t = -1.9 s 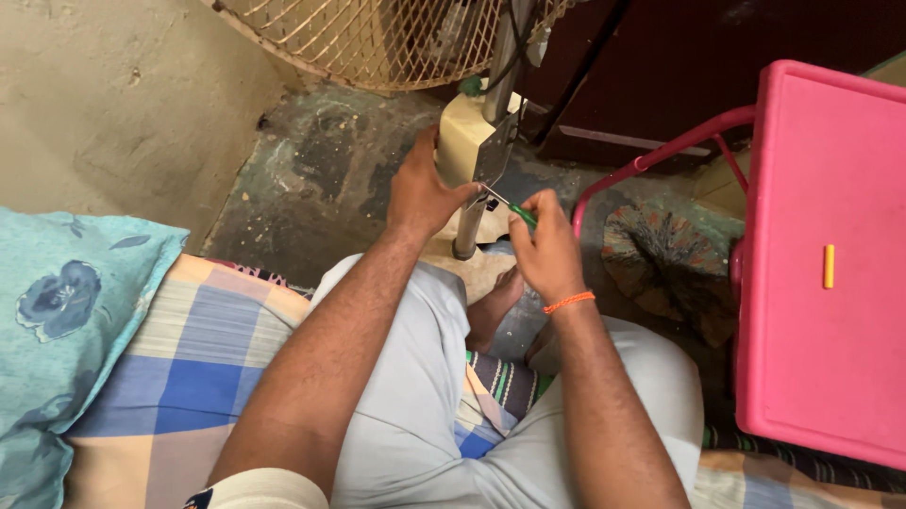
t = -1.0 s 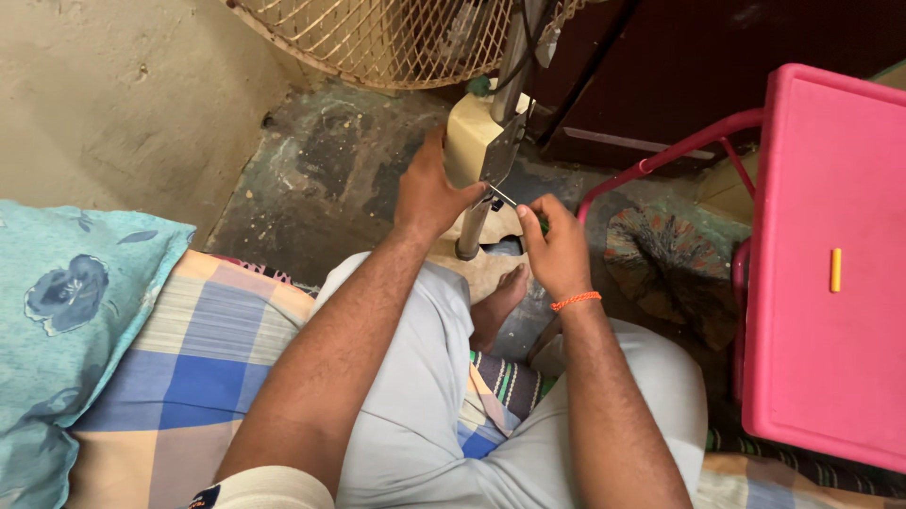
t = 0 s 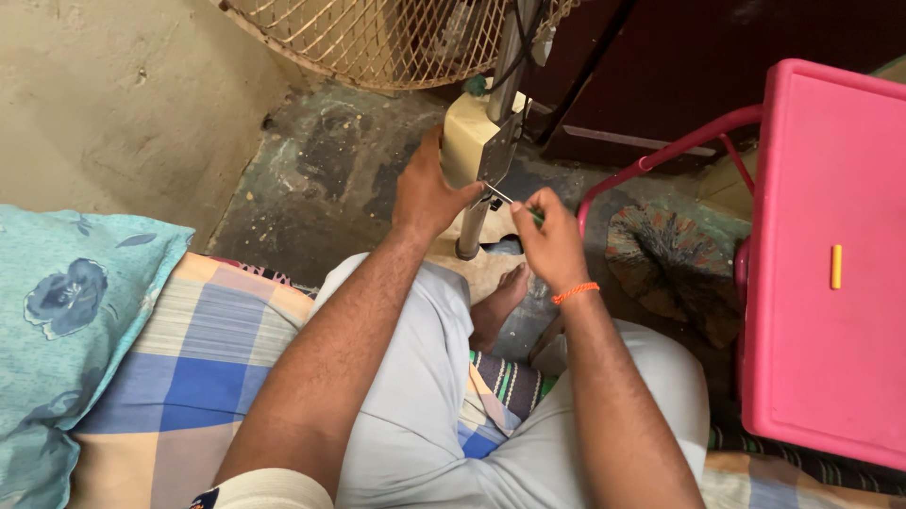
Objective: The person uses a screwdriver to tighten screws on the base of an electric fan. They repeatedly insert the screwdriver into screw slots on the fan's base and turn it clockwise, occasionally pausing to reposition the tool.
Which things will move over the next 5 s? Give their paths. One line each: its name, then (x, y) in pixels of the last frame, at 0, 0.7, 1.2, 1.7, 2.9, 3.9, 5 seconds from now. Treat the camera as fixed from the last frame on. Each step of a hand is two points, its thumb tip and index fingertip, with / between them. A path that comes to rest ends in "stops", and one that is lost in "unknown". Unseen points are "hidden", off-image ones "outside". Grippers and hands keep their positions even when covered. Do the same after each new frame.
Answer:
right hand: (517, 207)/(531, 217) (512, 207)/(521, 213) (509, 209)/(517, 220) (512, 205)/(519, 211) (514, 203)/(518, 198) (508, 209)/(519, 204) (507, 206)/(520, 206)

